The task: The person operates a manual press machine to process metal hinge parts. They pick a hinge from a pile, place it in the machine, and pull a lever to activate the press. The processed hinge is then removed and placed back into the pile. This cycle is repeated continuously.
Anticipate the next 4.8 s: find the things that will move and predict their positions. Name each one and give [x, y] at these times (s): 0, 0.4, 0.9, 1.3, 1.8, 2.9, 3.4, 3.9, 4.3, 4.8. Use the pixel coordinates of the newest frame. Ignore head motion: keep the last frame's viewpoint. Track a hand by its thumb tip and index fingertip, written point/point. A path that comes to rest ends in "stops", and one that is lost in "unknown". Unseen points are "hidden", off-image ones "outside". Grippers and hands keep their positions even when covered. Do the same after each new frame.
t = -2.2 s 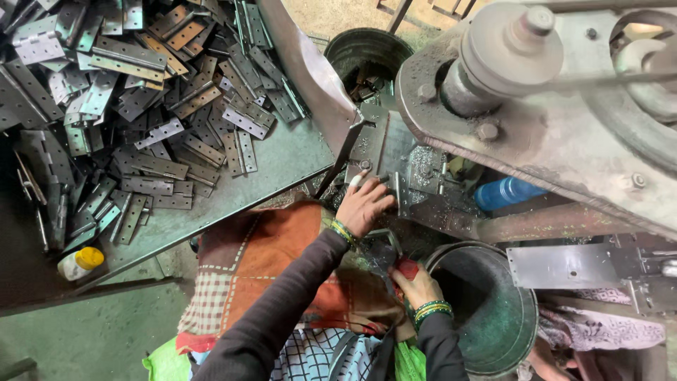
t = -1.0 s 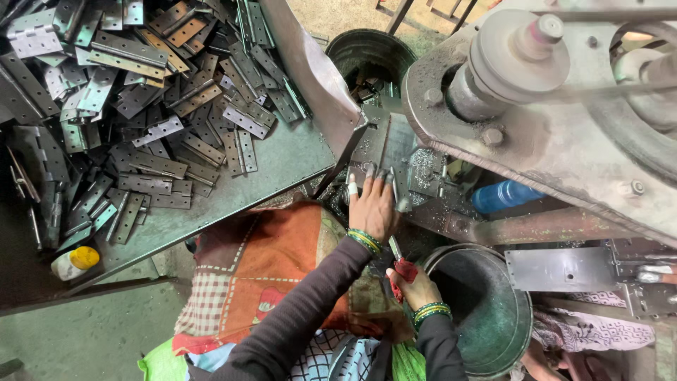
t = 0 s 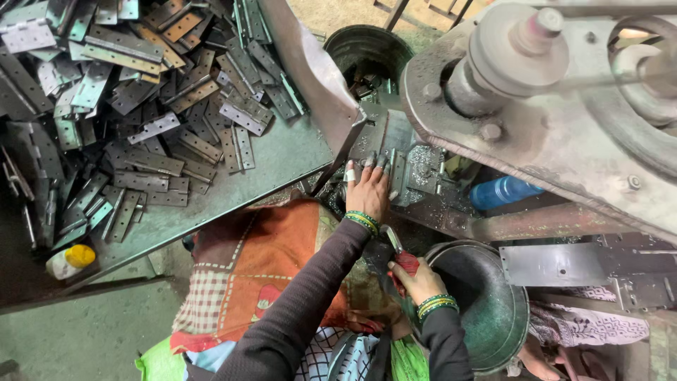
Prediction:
right hand: [393, 265]/[410, 267] [382, 268]/[396, 265] [382, 267]/[397, 265] [388, 266]/[405, 267] [381, 267]/[394, 266] [384, 267]/[394, 275] [388, 265]/[404, 265] [382, 267]/[396, 266] [382, 268]/[391, 274] [382, 268]/[392, 272]

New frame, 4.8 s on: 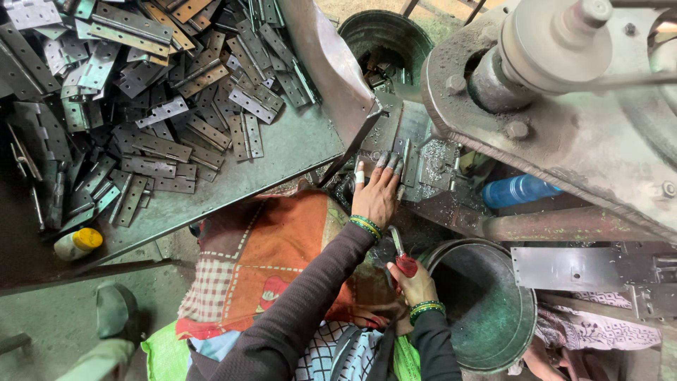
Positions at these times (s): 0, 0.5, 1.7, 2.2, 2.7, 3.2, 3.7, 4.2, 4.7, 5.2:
steel hinge: [406, 161] [406, 160] [409, 161] [410, 157] [410, 154] [409, 151] [412, 141] [408, 122] [410, 119] hidden
left hand: [395, 197]/[395, 172] [395, 198]/[395, 173] [396, 195]/[399, 174] [398, 188]/[400, 171] [398, 185]/[401, 165] [395, 182]/[398, 164] [399, 173]/[401, 157] [401, 158]/[404, 141] [404, 167]/[404, 143] [346, 228]/[351, 208]
right hand: [389, 265]/[400, 269] [389, 265]/[399, 273] [397, 265]/[412, 266] [401, 263]/[417, 268] [398, 264]/[405, 269] [390, 266]/[398, 272] [387, 260]/[399, 260] [387, 262]/[400, 260] [395, 266]/[414, 265] [368, 253]/[386, 232]

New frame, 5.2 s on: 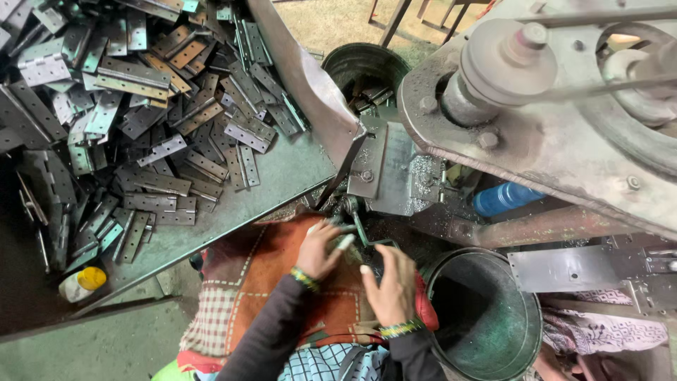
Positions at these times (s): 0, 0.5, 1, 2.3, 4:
left hand: [343, 245]/[347, 226] [275, 234]/[293, 220] [284, 252]/[298, 234] [283, 264]/[298, 244] [291, 241]/[299, 236]
right hand: [366, 268]/[382, 246] [312, 261]/[315, 258] [313, 273]/[318, 260] [324, 280]/[325, 271] unknown

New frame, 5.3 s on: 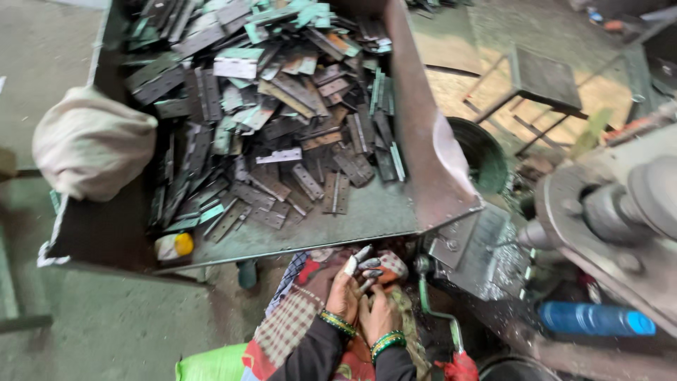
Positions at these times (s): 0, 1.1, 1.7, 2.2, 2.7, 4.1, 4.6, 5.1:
left hand: [353, 264]/[368, 251] [364, 248]/[383, 243] [370, 251]/[384, 245] [359, 248]/[375, 240] [354, 254]/[365, 242] [376, 262]/[386, 249] [366, 260]/[373, 248] [361, 262]/[369, 249]
right hand: [365, 297]/[374, 286] [361, 301]/[367, 293] [367, 312]/[372, 299] [363, 306]/[370, 295] [360, 308]/[365, 298] unknown

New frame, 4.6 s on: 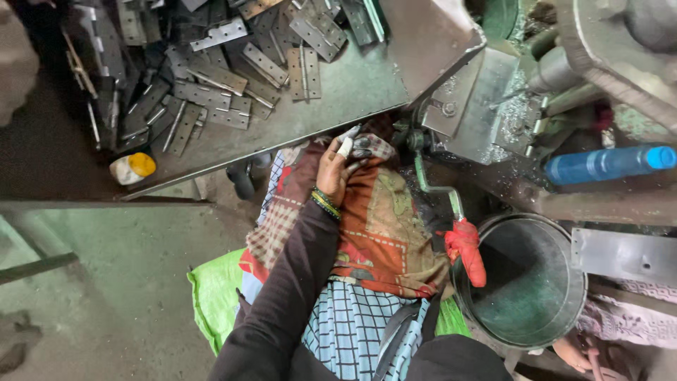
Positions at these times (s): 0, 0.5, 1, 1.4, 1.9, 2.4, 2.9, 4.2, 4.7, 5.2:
small white bottle with yellow cap: [133, 168] [133, 168] [133, 168] [133, 168] [133, 168] [124, 170] [115, 171] [113, 182] stops
dark grey steel hinge: hidden hidden hidden hidden hidden hidden hidden hidden [141, 98] [308, 92]
left hand: [346, 144]/[354, 129] [341, 147]/[349, 132] [230, 135]/[207, 117] [163, 130]/[151, 118] [255, 115]/[244, 100] [158, 165]/[124, 143] [123, 179]/[90, 166] [119, 133]/[86, 102] [210, 133]/[158, 104] [314, 123]/[309, 107]

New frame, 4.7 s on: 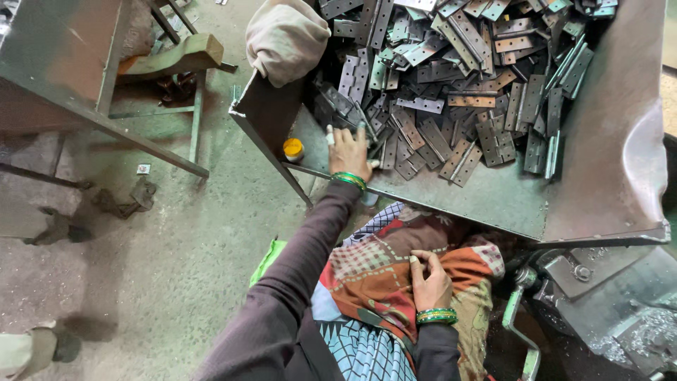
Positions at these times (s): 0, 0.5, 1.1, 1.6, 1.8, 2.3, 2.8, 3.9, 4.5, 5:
dark grey steel hinge: [349, 114] [463, 179] [461, 179] [461, 179] [461, 179] hidden hidden hidden hidden hidden
grey steel hinge: hidden hidden hidden hidden [333, 149] [474, 181] [476, 202] stops
shiny silver hinge: hidden [317, 138] [317, 138] [317, 138] [317, 138] [317, 138] [317, 138] [317, 138] [315, 137] [331, 135]
left hand: [372, 161]/[358, 124] [453, 203]/[458, 189] [395, 149]/[362, 126] [409, 164]/[392, 136] [349, 164]/[335, 148] [474, 201]/[454, 186] [348, 171]/[344, 152] [412, 185]/[407, 170] [349, 137]/[324, 115] [347, 142]/[333, 124]

